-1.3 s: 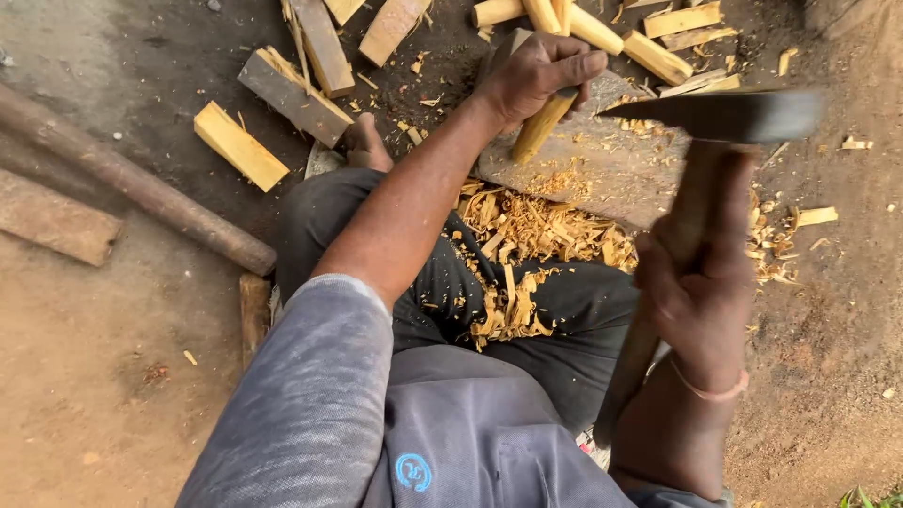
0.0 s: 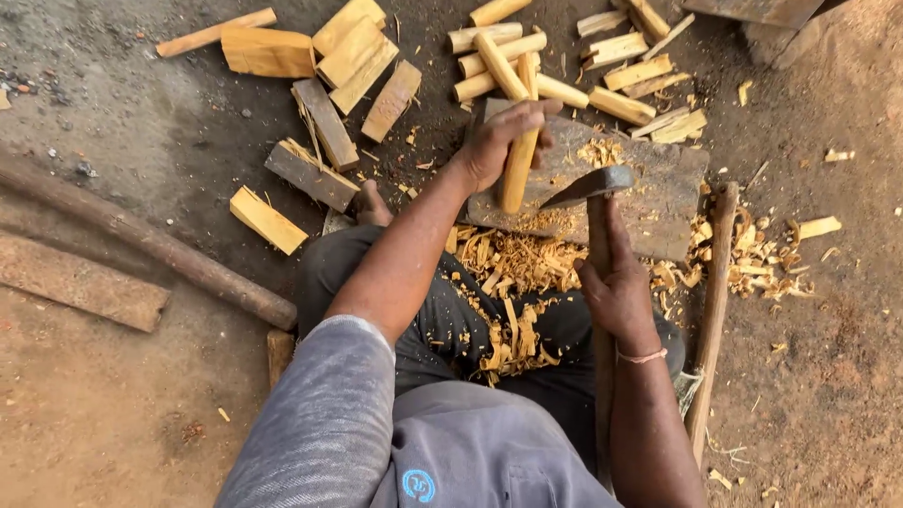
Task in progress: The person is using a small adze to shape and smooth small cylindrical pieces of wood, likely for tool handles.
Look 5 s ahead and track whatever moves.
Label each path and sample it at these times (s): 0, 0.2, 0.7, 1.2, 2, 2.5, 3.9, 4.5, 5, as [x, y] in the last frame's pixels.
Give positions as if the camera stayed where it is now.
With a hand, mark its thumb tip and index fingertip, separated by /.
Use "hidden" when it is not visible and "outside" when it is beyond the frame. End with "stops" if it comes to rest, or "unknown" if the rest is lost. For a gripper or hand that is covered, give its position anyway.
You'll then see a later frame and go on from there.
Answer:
small adze with wooden handle: [601, 261] [598, 257] [606, 255] [640, 243] [641, 253] [618, 251] [661, 253] [611, 240] [606, 247]
cylindrical yellow wooden piece: [519, 164] [527, 177] [519, 180] stops
left hand: [540, 128]/[559, 112] [543, 126]/[560, 134] [546, 120]/[545, 155] stops
right hand: [581, 265]/[615, 199] [576, 266]/[613, 200] [589, 276]/[625, 202] [612, 269]/[671, 184] [616, 274]/[684, 188] [600, 272]/[654, 194] [622, 269]/[697, 183] [595, 263]/[646, 183] [586, 269]/[624, 189]

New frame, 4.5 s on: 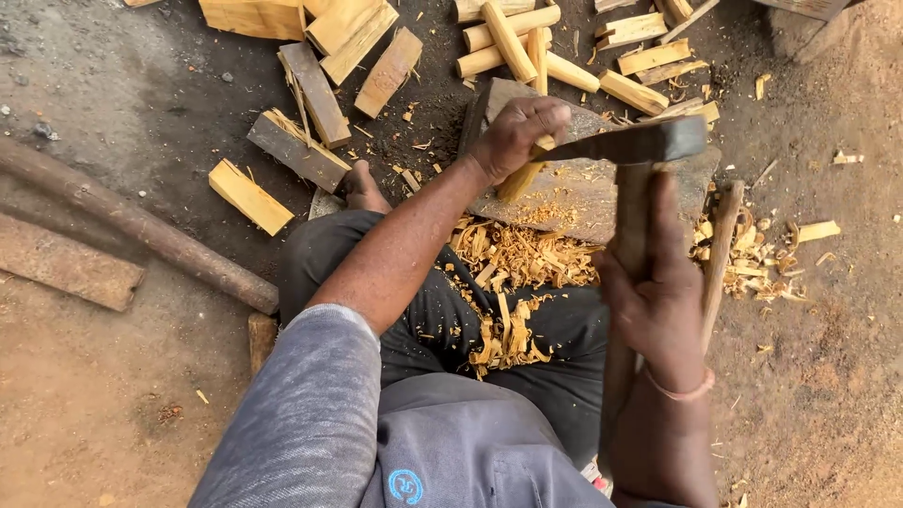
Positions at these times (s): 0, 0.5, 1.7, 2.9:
small adze with wooden handle: [632, 237] [624, 242] [693, 250] [649, 241]
left hand: [569, 113]/[562, 136] [567, 111]/[555, 139] [564, 116]/[550, 140] [556, 104]/[544, 136]
right hand: [610, 258]/[679, 178] [599, 264]/[651, 182] [647, 268]/[754, 187] [605, 263]/[670, 181]

